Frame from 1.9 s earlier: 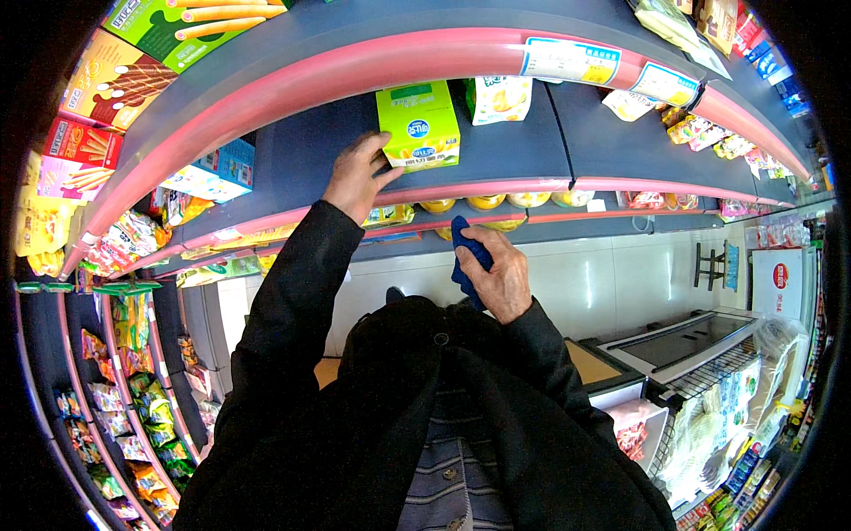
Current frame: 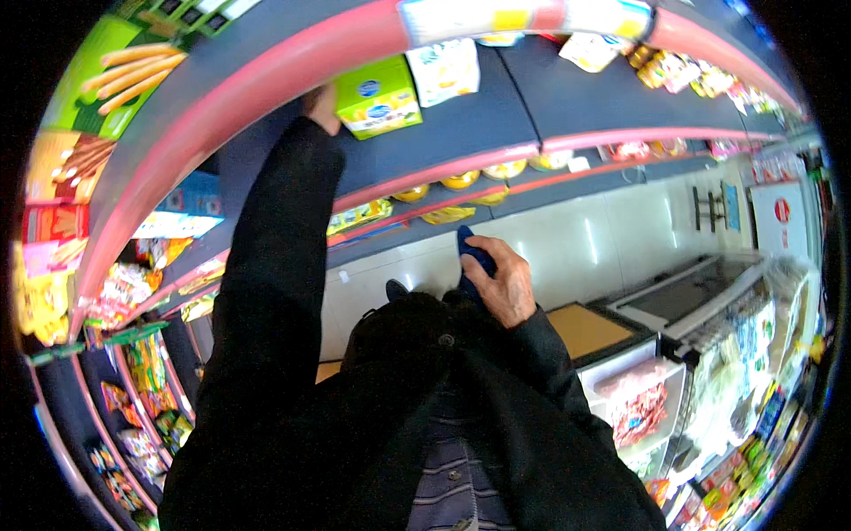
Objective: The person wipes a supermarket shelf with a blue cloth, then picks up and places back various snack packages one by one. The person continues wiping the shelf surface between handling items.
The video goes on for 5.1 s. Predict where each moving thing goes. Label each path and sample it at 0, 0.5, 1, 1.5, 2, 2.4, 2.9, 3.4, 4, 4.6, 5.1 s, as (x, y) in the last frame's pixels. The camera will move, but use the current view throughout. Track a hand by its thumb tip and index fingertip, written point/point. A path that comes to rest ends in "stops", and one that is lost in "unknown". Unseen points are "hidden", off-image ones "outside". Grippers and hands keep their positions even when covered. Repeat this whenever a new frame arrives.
dark blue cloth: (473, 259) (444, 268) (380, 281) (292, 234) (307, 169) (315, 173) hidden hidden (263, 159) (318, 164) (350, 164)
left hand: (345, 62)/(353, 56) (271, 213)/(255, 201) (195, 197)/(153, 220) (187, 214)/(160, 225) (227, 281)/(206, 269) (229, 266)/(209, 250) (243, 258)/(219, 239) (250, 256)/(229, 237) (252, 253)/(230, 229) stops
right hand: (471, 258)/(477, 240) (436, 258)/(439, 240) (372, 275)/(374, 258) (285, 214)/(296, 196) (313, 158)/(300, 134) (314, 154)/(302, 131) (296, 110)/(286, 90) (289, 142)/(277, 123) (282, 171)/(271, 152) (344, 177)/(320, 157) (345, 115)/(333, 103)

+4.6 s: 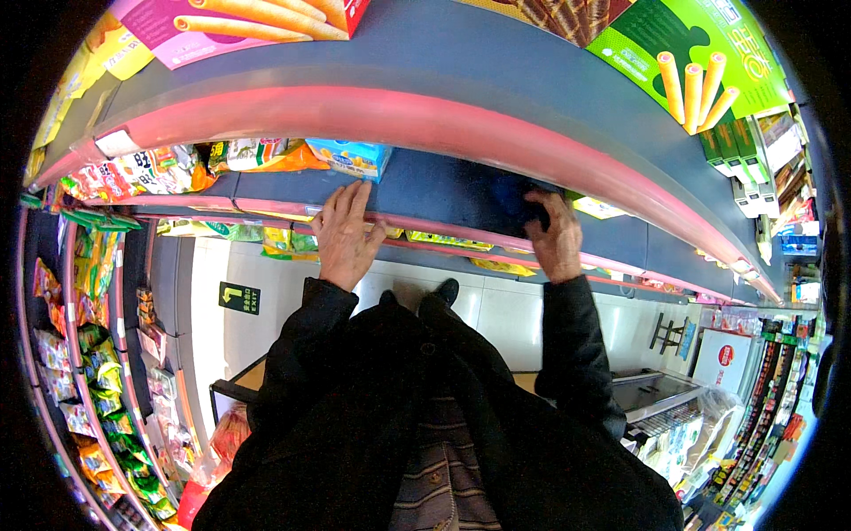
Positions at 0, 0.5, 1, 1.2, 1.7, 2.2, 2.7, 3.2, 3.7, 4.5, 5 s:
dark blue cloth: (519, 199) (513, 204) (510, 211) (575, 236) (411, 204) (420, 182) (385, 198) (435, 253) (452, 284) (544, 289) (527, 252)
light blue snack box: (348, 149) (348, 149) (348, 149) (348, 149) (348, 149) (348, 149) (348, 149) (348, 149) (372, 146) (457, 214) (490, 276)
left hand: (380, 225)/(365, 183) (382, 229)/(368, 189) (378, 231)/(363, 192) (379, 233)/(365, 193) (381, 232)/(367, 192) (381, 228)/(367, 191) (380, 229)/(357, 183) (378, 163)/(302, 125) (392, 120)/(338, 83) (453, 262)/(365, 175) (474, 312)/(449, 232)
right hand: (534, 225)/(531, 198) (534, 163)/(532, 146) (536, 218)/(537, 195) (588, 251)/(593, 223) (432, 212)/(426, 191) (440, 202)/(428, 187) (409, 209)/(396, 193) (457, 272)/(445, 248) (468, 303)/(462, 281) (564, 293)/(567, 272) (536, 257)/(545, 221)

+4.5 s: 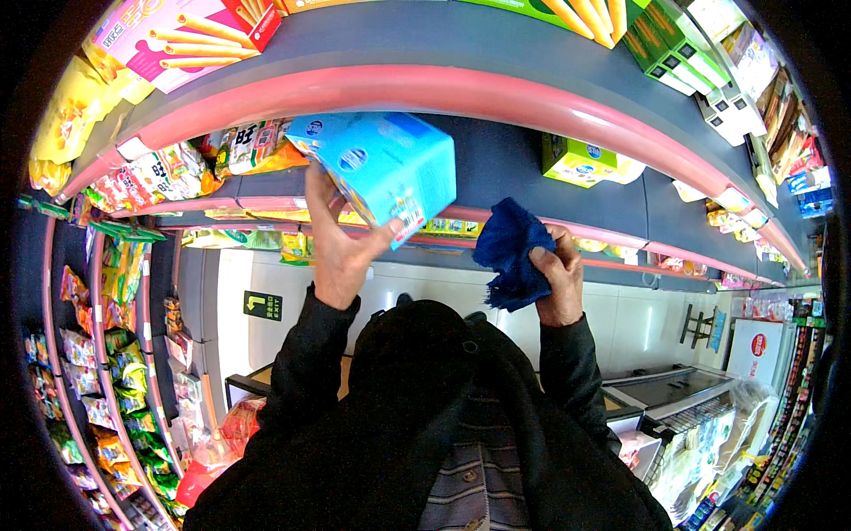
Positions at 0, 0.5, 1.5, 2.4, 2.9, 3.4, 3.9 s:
dark blue cloth: (513, 254) (475, 207) (515, 284) (536, 312) (533, 313) (510, 297) (488, 290)
light blue snack box: (390, 174) (442, 237) (466, 141) (483, 105) (489, 117) (510, 135) hidden
light blue snack box: (314, 134) (314, 134) (314, 134) (314, 134) (314, 134) (314, 134) (336, 145)
left hand: (399, 223)/(321, 157) (443, 281)/(400, 198) (477, 151)/(415, 101) (495, 120)/(447, 80) (495, 119)/(443, 84) (353, 144)/(285, 126) (354, 148)/(289, 117)
right hand: (535, 255)/(537, 234) (486, 212)/(489, 175) (523, 274)/(522, 262) (552, 301)/(547, 289) (549, 302)/(544, 290) (524, 287)/(521, 275) (502, 278)/(498, 265)

